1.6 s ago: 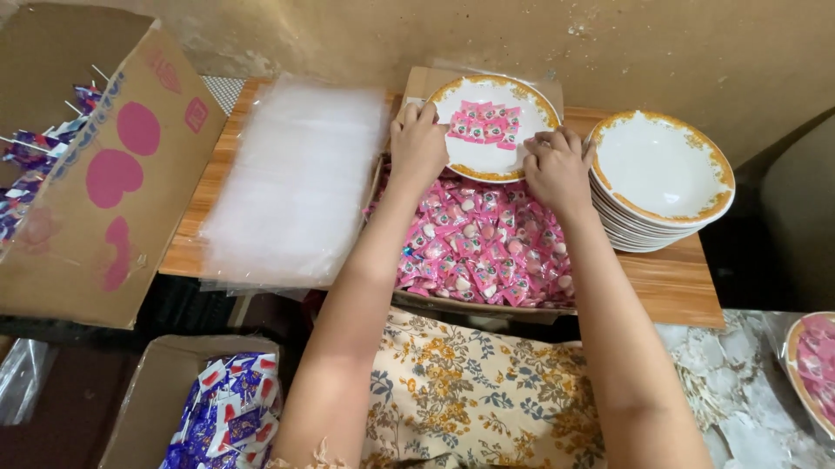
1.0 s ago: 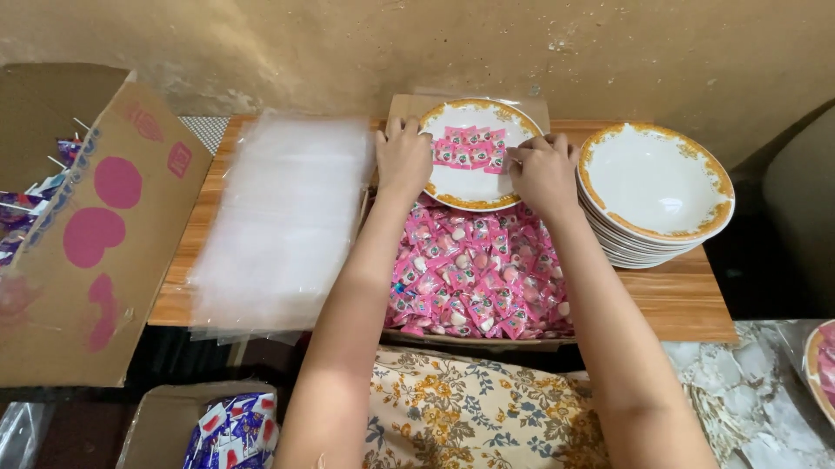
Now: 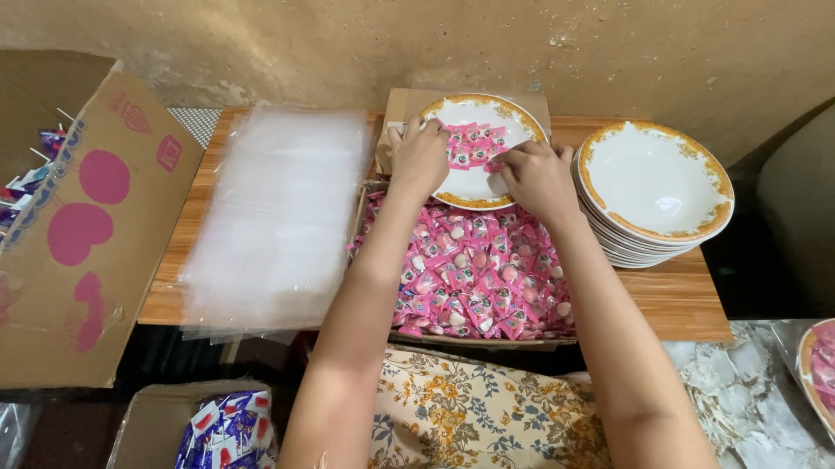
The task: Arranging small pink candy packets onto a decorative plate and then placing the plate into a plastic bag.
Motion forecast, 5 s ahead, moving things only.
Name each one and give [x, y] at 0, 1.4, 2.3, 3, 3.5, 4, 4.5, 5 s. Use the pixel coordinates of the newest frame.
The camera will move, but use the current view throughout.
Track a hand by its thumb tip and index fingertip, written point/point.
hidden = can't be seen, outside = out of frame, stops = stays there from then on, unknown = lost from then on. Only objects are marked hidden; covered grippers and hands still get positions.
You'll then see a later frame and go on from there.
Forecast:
pink candy packet: [441, 128] [429, 154] stops
pink candy packet: [496, 163] [503, 181] stops
pink candy packet: hidden hidden hidden [406, 280] [408, 259] [423, 248] [438, 233] [444, 220]
pink candy packet: hidden hidden hidden hidden [488, 286] [496, 277] [500, 254] [483, 221]
left hand: [433, 149]/[446, 139] [421, 242]/[422, 237] [406, 330]/[418, 281] [403, 300]/[422, 269] [413, 266]/[419, 249] [427, 255]/[433, 243] [442, 237]/[450, 228] [448, 221]/[441, 211]
right hand: [506, 168]/[499, 166] [494, 271]/[490, 259] [477, 352]/[469, 310] [489, 320]/[486, 295] [480, 308]/[487, 275] [486, 286]/[490, 263] [498, 257]/[499, 243] [496, 241]/[489, 211]

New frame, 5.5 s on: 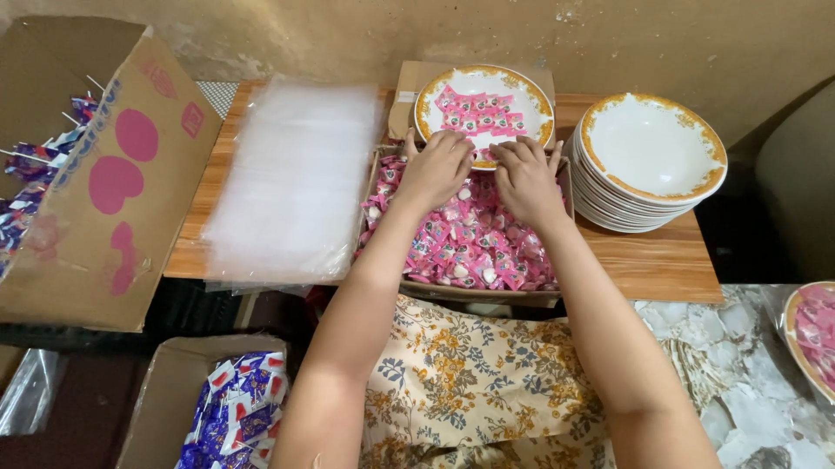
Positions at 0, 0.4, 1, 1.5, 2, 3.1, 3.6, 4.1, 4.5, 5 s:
pink candy packet: hidden hidden hidden hidden [430, 207] [429, 165] [428, 135] [440, 117] [442, 115] [447, 116]
pink candy packet: hidden hidden hidden hidden hidden [492, 225] [489, 178] [462, 147] [460, 144] [459, 140]
left hand: [468, 158]/[470, 148] [467, 154]/[471, 148] [468, 155]/[473, 148] [461, 152]/[465, 139] [429, 234]/[426, 217] [435, 173]/[436, 160] [427, 148]/[427, 127] [430, 124]/[435, 107] [435, 123]/[437, 102] [443, 127]/[446, 120]
right hand: [502, 171]/[492, 151] [497, 168]/[488, 149] [494, 161]/[486, 150] [504, 164]/[497, 146] [531, 237]/[529, 223] [500, 241]/[494, 232] [493, 187]/[492, 174] [466, 154]/[464, 148] stops

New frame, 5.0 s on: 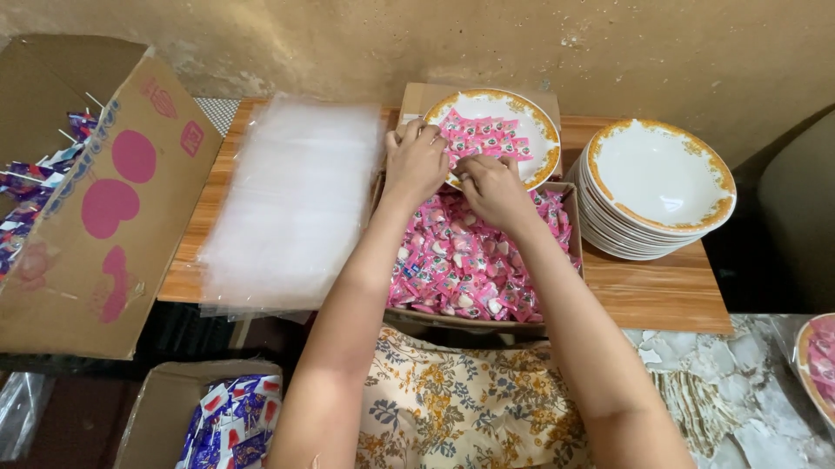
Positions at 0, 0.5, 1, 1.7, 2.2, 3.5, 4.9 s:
pink candy packet: hidden hidden hidden hidden [449, 208] [436, 153] [441, 156]
pink candy packet: hidden hidden hidden hidden [508, 250] [536, 170] [506, 164]
left hand: [442, 153]/[445, 145] [425, 155]/[438, 147] [415, 200]/[419, 199] [427, 237]/[431, 219] [429, 235]/[441, 221] [426, 174]/[439, 153] [446, 176]/[446, 160]
right hand: [466, 179]/[458, 176] [487, 177]/[475, 172] [514, 198]/[508, 201] [528, 275]/[521, 261] [504, 277]/[507, 257] [532, 178]/[544, 169] [505, 179]/[503, 173]

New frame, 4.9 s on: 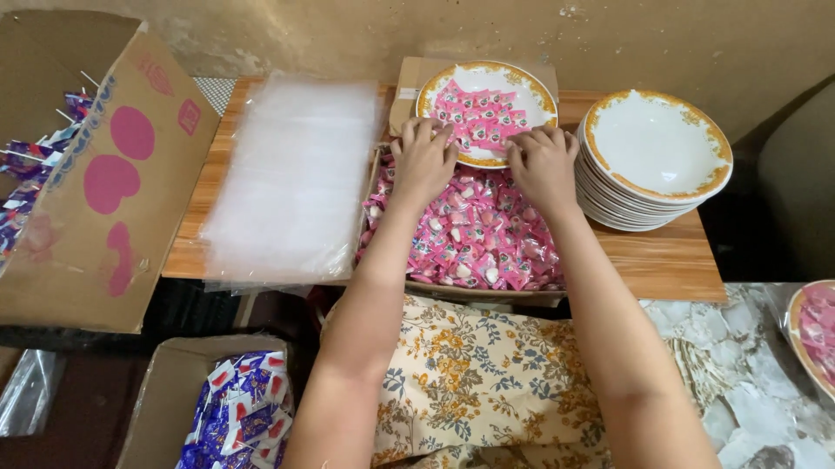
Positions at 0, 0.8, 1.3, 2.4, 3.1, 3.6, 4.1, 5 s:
pink candy packet: hidden hidden hidden hidden hidden [454, 188] [458, 180] [464, 163]
left hand: [453, 147]/[453, 131] [444, 203]/[437, 186] [448, 215]/[451, 200] [460, 220]/[458, 205] [456, 212]/[458, 195] [449, 202]/[451, 192] [457, 188]/[458, 177] [455, 174]/[457, 161]
right hand: [511, 148]/[508, 142] [474, 229]/[476, 223] [476, 243]/[487, 204] [504, 223]/[496, 198] [503, 221]/[499, 199] [503, 219]/[491, 198] [509, 207]/[501, 198] [507, 207]/[496, 199]

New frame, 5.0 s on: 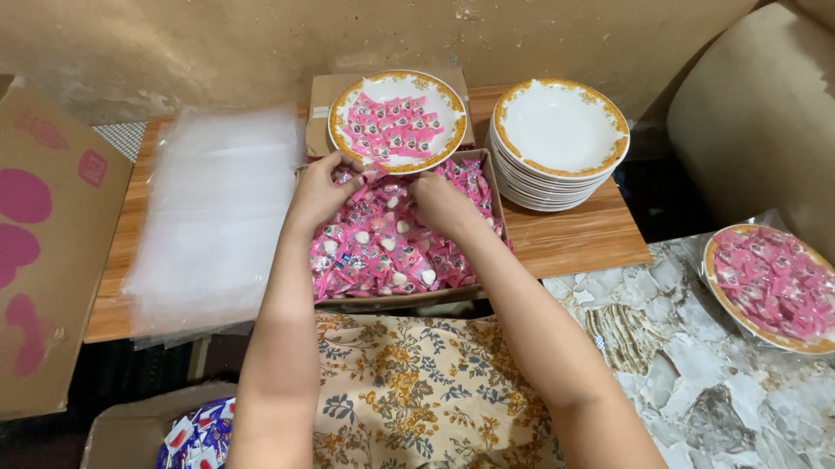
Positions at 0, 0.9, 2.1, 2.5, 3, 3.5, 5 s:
pink candy packet: [369, 173] [354, 168] [369, 148] [380, 158] [350, 147] [350, 148] [363, 151]
pink candy packet: hidden [410, 172] [441, 146] [447, 138] [447, 128] [443, 137] [436, 140]
left hand: [362, 185]/[363, 172] [350, 165]/[350, 153] [366, 153]/[376, 135] [369, 166]/[385, 168] [350, 139]/[359, 145] [353, 158]/[354, 136] [358, 159]/[365, 151]
right hand: [426, 209]/[415, 203] [418, 184]/[416, 158] [446, 151]/[440, 139] [456, 124]/[457, 124] [456, 137]/[461, 123] [454, 141]/[447, 131] [447, 144]/[436, 139]

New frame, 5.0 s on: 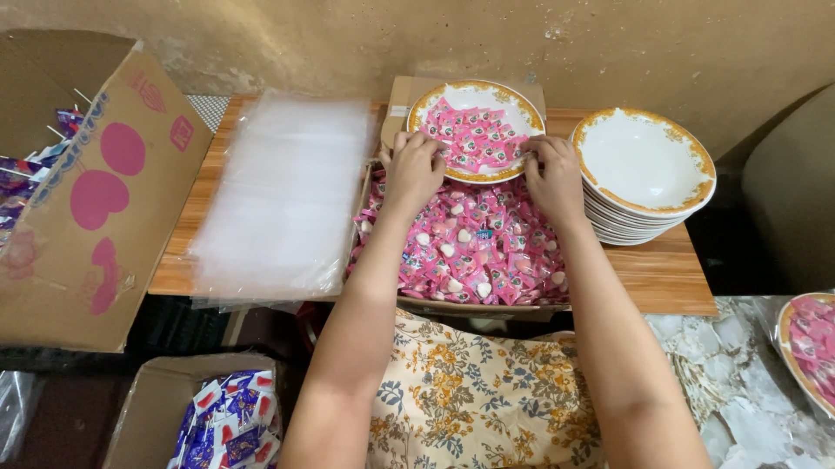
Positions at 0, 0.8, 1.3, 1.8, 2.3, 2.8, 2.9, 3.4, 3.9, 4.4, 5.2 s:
pink candy packet: hidden hidden hidden hidden hidden hidden hidden hidden [430, 208] [424, 177] [440, 144]
pink candy packet: hidden hidden hidden hidden hidden hidden hidden hidden [541, 192] [530, 185] [511, 156]
left hand: [439, 160]/[446, 153] [439, 164]/[450, 160] [447, 171]/[448, 165] [454, 165]/[456, 155] [450, 164]/[453, 152] [414, 211]/[411, 209] [416, 247]/[410, 233] [414, 255]/[417, 235] [420, 230]/[426, 221] [420, 185]/[429, 173] [439, 159]/[442, 134]
right hand: [531, 158]/[521, 151] [524, 163]/[514, 159] [530, 162]/[520, 159] [505, 162]/[501, 150] [507, 164]/[502, 152] [514, 175]/[513, 156] [515, 188]/[517, 178] [517, 261]/[513, 245] [537, 207]/[539, 194] [544, 201]/[534, 182] [521, 171]/[506, 154]

